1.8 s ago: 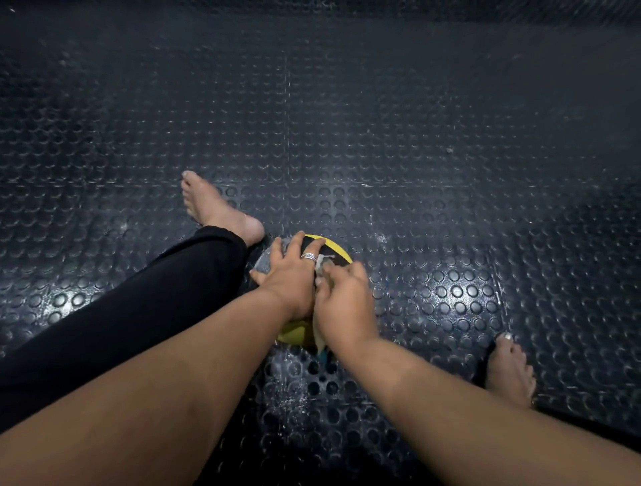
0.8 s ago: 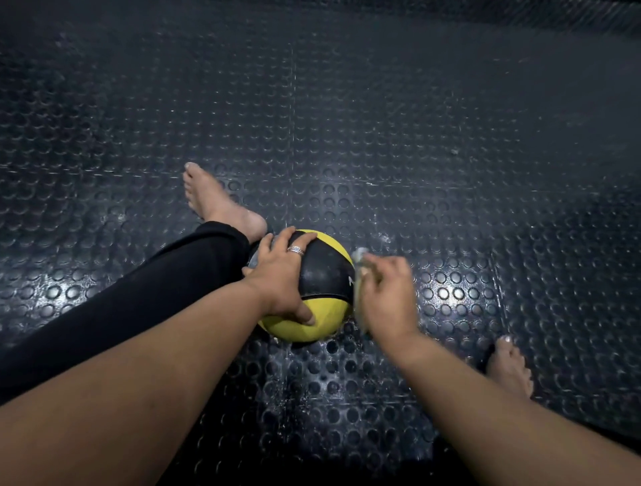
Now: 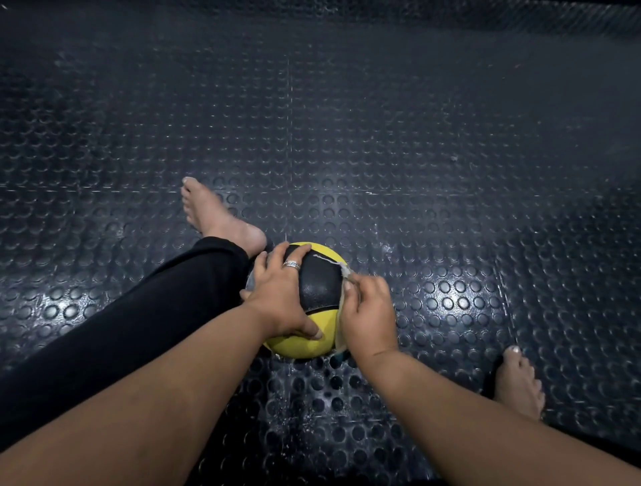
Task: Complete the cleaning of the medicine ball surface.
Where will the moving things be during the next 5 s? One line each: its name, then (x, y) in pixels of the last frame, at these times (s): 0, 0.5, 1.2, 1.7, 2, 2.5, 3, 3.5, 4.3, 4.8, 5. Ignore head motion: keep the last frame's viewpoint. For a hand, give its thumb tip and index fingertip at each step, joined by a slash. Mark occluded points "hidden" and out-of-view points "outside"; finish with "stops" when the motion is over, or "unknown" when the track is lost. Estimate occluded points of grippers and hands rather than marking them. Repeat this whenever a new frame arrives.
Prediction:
yellow and black medicine ball: (301, 300) (297, 300) (295, 298) (296, 300) (298, 298) (297, 297) (293, 295) (294, 294) (300, 297) (315, 304) (329, 296)
frayed beige cleaning cloth: (343, 308) (347, 311) (318, 300) (323, 301) (343, 314) (354, 322) (335, 308) (327, 302) (380, 310) (367, 334) (379, 340)
left hand: (321, 338)/(307, 243) (308, 338)/(295, 244) (308, 335)/(295, 241) (310, 335)/(298, 241) (312, 335)/(299, 241) (307, 332)/(296, 239) (302, 330)/(294, 238) (305, 326)/(297, 236) (312, 329)/(297, 238) (322, 307)/(296, 241) (311, 335)/(307, 263)
right hand: (350, 279)/(348, 271) (353, 274)/(348, 268) (326, 267)/(320, 259) (327, 270)/(320, 262) (350, 278)/(342, 272) (356, 291)/(352, 291) (345, 276)/(342, 270) (340, 267)/(336, 259) (376, 280)/(372, 282) (372, 295)/(368, 286) (382, 311)/(379, 294)

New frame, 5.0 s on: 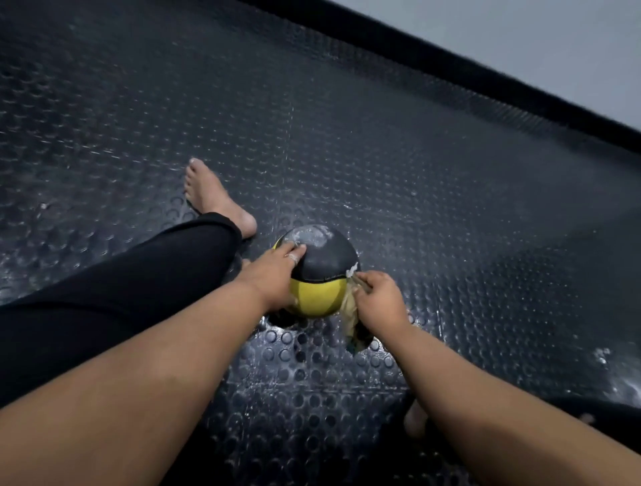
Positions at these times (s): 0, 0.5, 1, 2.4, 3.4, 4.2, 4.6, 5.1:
yellow and black medicine ball: (317, 271) (326, 281) (328, 289) (333, 289) (333, 284) (354, 300) (354, 300) (337, 281)
frayed beige cleaning cloth: (352, 309) (357, 295) (367, 292) (360, 286) (357, 278) (359, 297) (372, 286) (334, 253)
left hand: (298, 299)/(301, 243) (332, 305)/(322, 256) (349, 318)/(320, 245) (353, 323)/(329, 254) (355, 310)/(330, 242) (381, 267)/(371, 276) (374, 260)/(388, 291) (328, 253)/(328, 233)
right hand: (357, 285)/(356, 274) (367, 279)/(361, 267) (378, 271)/(376, 259) (369, 255)/(362, 251) (362, 252)/(355, 250) (367, 272)/(368, 268) (379, 284)/(374, 267) (322, 315)/(363, 248)

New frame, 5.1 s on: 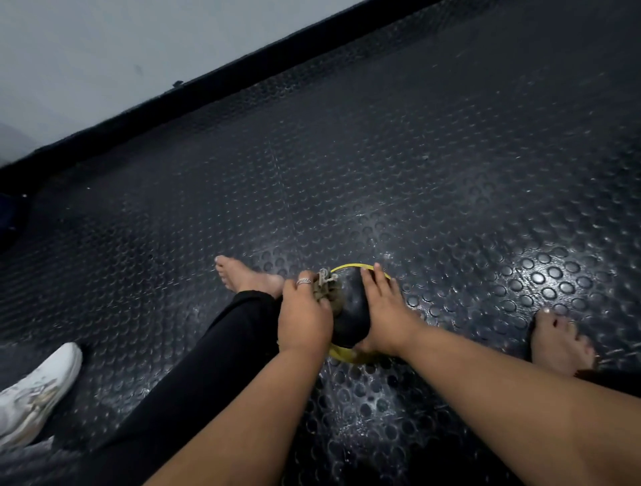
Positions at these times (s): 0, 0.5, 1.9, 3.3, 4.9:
yellow and black medicine ball: (353, 313) (368, 307) (375, 308) (378, 309) (376, 316)
frayed beige cleaning cloth: (329, 293) (325, 291) (342, 295) (350, 293) (378, 339)
left hand: (319, 298)/(316, 276) (323, 298)/(324, 276) (344, 288)/(329, 271) (354, 284)/(361, 279) (366, 323)/(358, 314)
right hand: (349, 354)/(365, 266) (360, 340)/(375, 256) (365, 339)/(375, 257) (359, 342)/(371, 262) (401, 336)/(362, 264)

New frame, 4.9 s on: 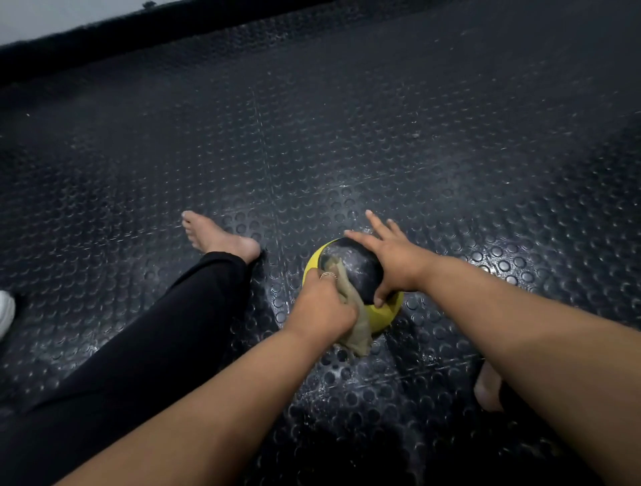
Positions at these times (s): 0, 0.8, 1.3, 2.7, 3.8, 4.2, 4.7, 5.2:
yellow and black medicine ball: (354, 287) (374, 285) (366, 280) (374, 280) (372, 283) (374, 279) stops
frayed beige cleaning cloth: (354, 310) (391, 287) (396, 256) (406, 249) (389, 290) (433, 272) (402, 237) (391, 244)
left hand: (344, 293)/(335, 283) (382, 308)/(360, 234) (391, 312)/(346, 239) (406, 313)/(364, 242) (374, 298)/(360, 239) (407, 309)/(364, 237) (408, 310)/(366, 237) (403, 303)/(365, 232)
right hand: (377, 308)/(345, 234) (400, 294)/(378, 278) (395, 254)/(394, 242) (410, 242)/(406, 240) (392, 293)/(385, 283) (426, 237)/(425, 245) (402, 233)/(401, 235) (399, 240)/(391, 238)

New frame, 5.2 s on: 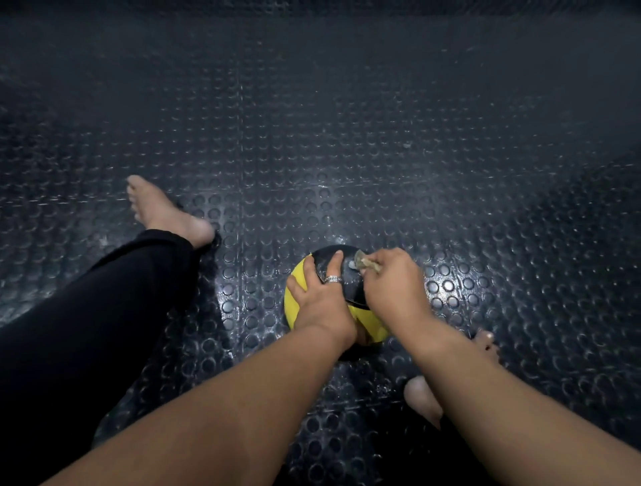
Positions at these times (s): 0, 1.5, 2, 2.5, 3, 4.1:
frayed beige cleaning cloth: (365, 265) (372, 253) (395, 316) (396, 313) (359, 279) (355, 293)
left hand: (367, 334)/(338, 246) (372, 344)/(341, 253) (374, 344)/(341, 252) (372, 340)/(340, 250) (349, 327)/(335, 244) (342, 330)/(337, 248)
right hand: (373, 262)/(365, 257) (378, 248)/(373, 247) (398, 291)/(392, 293) (398, 281)/(394, 285) (369, 284)/(360, 276) (367, 303)/(357, 297)

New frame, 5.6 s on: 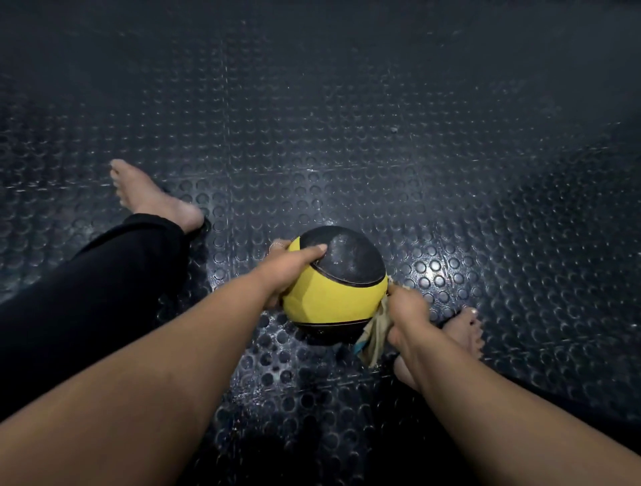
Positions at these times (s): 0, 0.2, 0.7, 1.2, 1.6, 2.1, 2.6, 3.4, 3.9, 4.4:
yellow and black medicine ball: (335, 282) (312, 283) (304, 295) (305, 291) (303, 288) (304, 289) stops
frayed beige cleaning cloth: (377, 329) (364, 325) (349, 264) (358, 287) (353, 283) (364, 278) (366, 282) (341, 262) (343, 259) (380, 291)
left hand: (326, 247)/(297, 249) (318, 256)/(271, 247) (331, 336)/(298, 241) (330, 328)/(298, 235) (320, 325)/(293, 233) (326, 323)/(300, 233) (330, 323)/(304, 234) (328, 327)/(305, 235) (322, 327)/(302, 233) (327, 321)/(305, 231)
right hand: (386, 292)/(378, 291) (364, 283)/(362, 284) (352, 263)/(348, 249) (355, 285)/(353, 279) (354, 284)/(351, 278) (361, 277)/(358, 275) (364, 285)/(356, 277) (349, 266)/(337, 256) (347, 261)/(339, 253) (375, 263)/(374, 256)

